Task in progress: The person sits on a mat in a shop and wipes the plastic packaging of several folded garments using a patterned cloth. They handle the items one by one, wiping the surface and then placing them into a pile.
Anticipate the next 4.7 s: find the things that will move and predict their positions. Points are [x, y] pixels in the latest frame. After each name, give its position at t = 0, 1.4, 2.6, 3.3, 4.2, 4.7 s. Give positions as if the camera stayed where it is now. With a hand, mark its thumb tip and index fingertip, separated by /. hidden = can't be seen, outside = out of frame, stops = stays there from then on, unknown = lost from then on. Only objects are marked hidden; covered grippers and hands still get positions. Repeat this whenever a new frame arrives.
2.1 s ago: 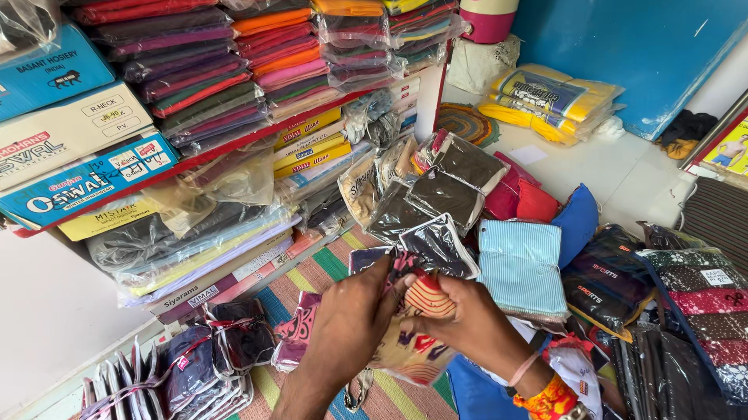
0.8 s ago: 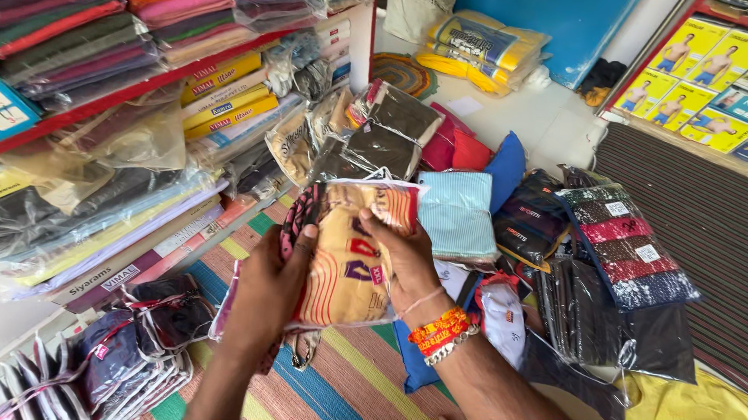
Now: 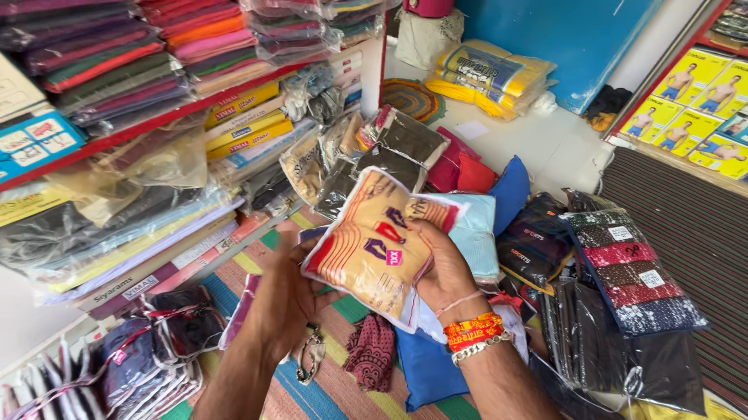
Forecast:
tan garment in plastic packet: [380, 247] [248, 269] [269, 307] [268, 297] [247, 297] [220, 334]
navy garment in white-edged zip pouch: [311, 237] [311, 237] [311, 237] [311, 237] [334, 221] [345, 303]
left hand: [288, 228]/[335, 241] [235, 280]/[236, 262] [249, 323]/[234, 296] [277, 317]/[275, 290] [269, 311]/[269, 275] [284, 270]/[299, 271]
right hand: [414, 223]/[401, 216] [276, 273]/[273, 263] [285, 332]/[299, 307] [345, 274]/[358, 274] [352, 210]/[354, 202] [381, 245]/[367, 226]

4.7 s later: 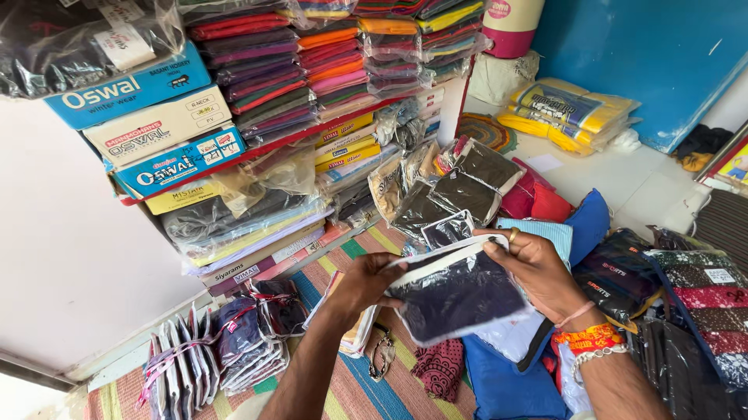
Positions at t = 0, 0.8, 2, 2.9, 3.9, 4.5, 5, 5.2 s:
navy garment in white-edged zip pouch: [458, 292] [449, 271] [446, 277] [401, 270] [444, 253] stops
left hand: [404, 263]/[410, 267] [403, 259]/[397, 247] [391, 261]/[384, 244] [446, 249]/[438, 234] [423, 248]/[413, 239] [414, 249]/[409, 243] [409, 253]/[403, 246] [408, 255]/[401, 249]
right hand: [487, 249]/[473, 234] [484, 244]/[475, 232] [477, 241]/[475, 230] [459, 244]/[454, 243] [487, 231]/[483, 223] [489, 231]/[488, 219] stops

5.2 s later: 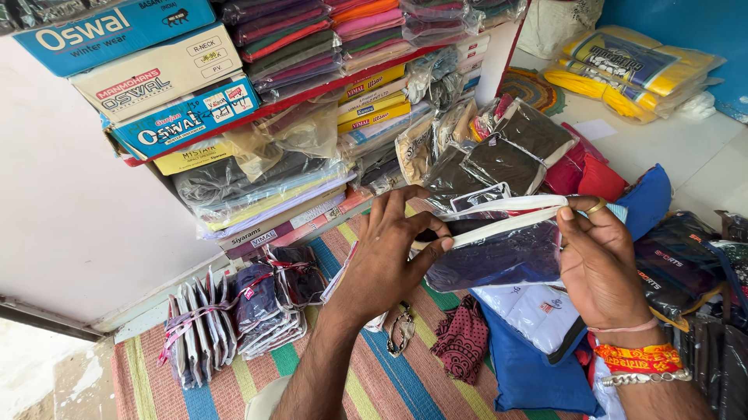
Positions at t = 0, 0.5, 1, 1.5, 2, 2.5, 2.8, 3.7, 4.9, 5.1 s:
navy garment in white-edged zip pouch: [494, 246] [496, 239] [473, 261] [468, 261] [470, 260] [469, 272] [466, 243] [475, 239] [463, 283] [463, 286]
left hand: [452, 247]/[442, 236] [448, 237]/[426, 190] [423, 209]/[436, 205] [432, 216]/[442, 213] [446, 225]/[429, 191] [500, 253]/[469, 242] [506, 262]/[473, 242] [483, 271]/[468, 246] [443, 232]/[439, 224] [455, 241]/[447, 220]
right hand: [563, 218]/[562, 204] [588, 210]/[588, 203] [590, 211]/[572, 201] [492, 261]/[504, 251] [498, 256]/[504, 249] [507, 237]/[500, 229] [497, 253]/[489, 232] [498, 237]/[487, 224] [474, 251]/[477, 250] [478, 246]/[470, 247]

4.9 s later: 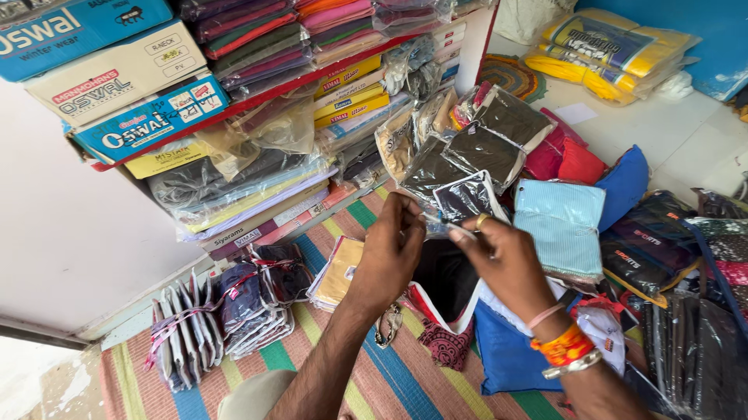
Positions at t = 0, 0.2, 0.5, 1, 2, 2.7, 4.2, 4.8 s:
navy garment in white-edged zip pouch: [444, 274] [443, 277] [450, 287] [454, 289] [458, 283] [439, 283] [457, 268] [449, 290]
left hand: [421, 224]/[417, 216] [432, 233]/[424, 211] [448, 233]/[442, 213] [437, 235]/[440, 232] [442, 250]/[437, 238] [430, 246]/[438, 229] [437, 278]/[440, 265] [458, 249]/[456, 229]
right hand: [455, 241]/[459, 240] [458, 236]/[450, 238] [468, 233]/[467, 229] [469, 230]/[462, 228] [456, 243]/[461, 235] [457, 240]/[462, 226] [489, 222]/[495, 202] [478, 239]/[483, 216]

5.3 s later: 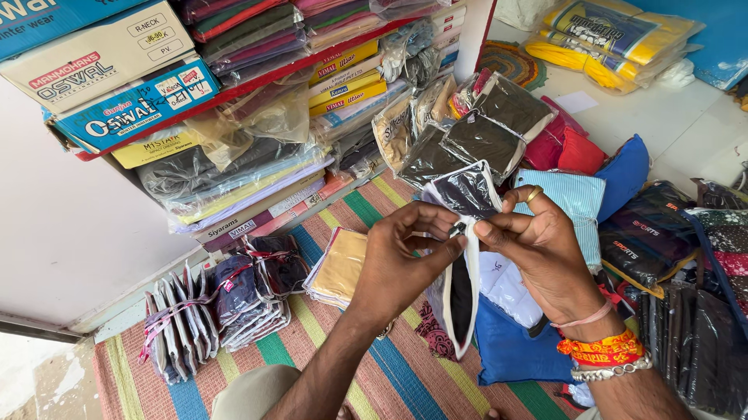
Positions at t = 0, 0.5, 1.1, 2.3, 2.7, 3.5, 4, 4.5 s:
navy garment in white-edged zip pouch: [455, 286] [462, 296] [461, 298] [461, 300] [464, 296] [470, 296] [461, 293] [458, 293]
left hand: [464, 241]/[457, 221] [465, 245]/[460, 228] [462, 241]/[461, 232] [466, 246]/[467, 238] [464, 247]/[458, 245] [461, 246]/[458, 247] [463, 241]/[457, 238] [457, 244]/[455, 233]
right hand: [485, 228]/[501, 206] [490, 233]/[505, 206] [491, 235]/[507, 203] [491, 239]/[518, 222] [487, 239]/[517, 223] [485, 237]/[524, 219] [477, 237]/[517, 219] [473, 233]/[514, 217]

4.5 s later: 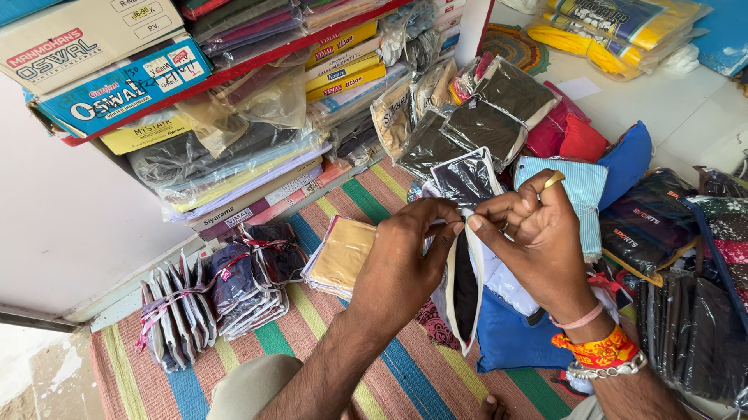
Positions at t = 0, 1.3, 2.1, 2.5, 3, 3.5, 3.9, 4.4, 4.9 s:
pink and black patterned cloth: [435, 323] [435, 323] [435, 323] [435, 323] [435, 323] [435, 323] [435, 323] [543, 258] [543, 272]
navy garment in white-edged zip pouch: [460, 282] [454, 285] [446, 276] [450, 268] [446, 244] [476, 225] [553, 184] [578, 190] [505, 204]
left hand: [460, 232]/[458, 220] [437, 243]/[458, 219] [450, 223]/[448, 214] [450, 213]/[448, 206] [425, 182]/[373, 150] [415, 208]/[400, 208] [445, 277]/[427, 262] [453, 302]/[448, 290] [462, 323]/[457, 317]
right hand: [476, 221]/[519, 204] [473, 220]/[525, 204] [465, 230]/[486, 205] [444, 237]/[446, 208] [482, 211]/[471, 188] [498, 208]/[488, 189] [566, 173]/[574, 152] [616, 168]/[611, 153] [544, 178]/[537, 179]

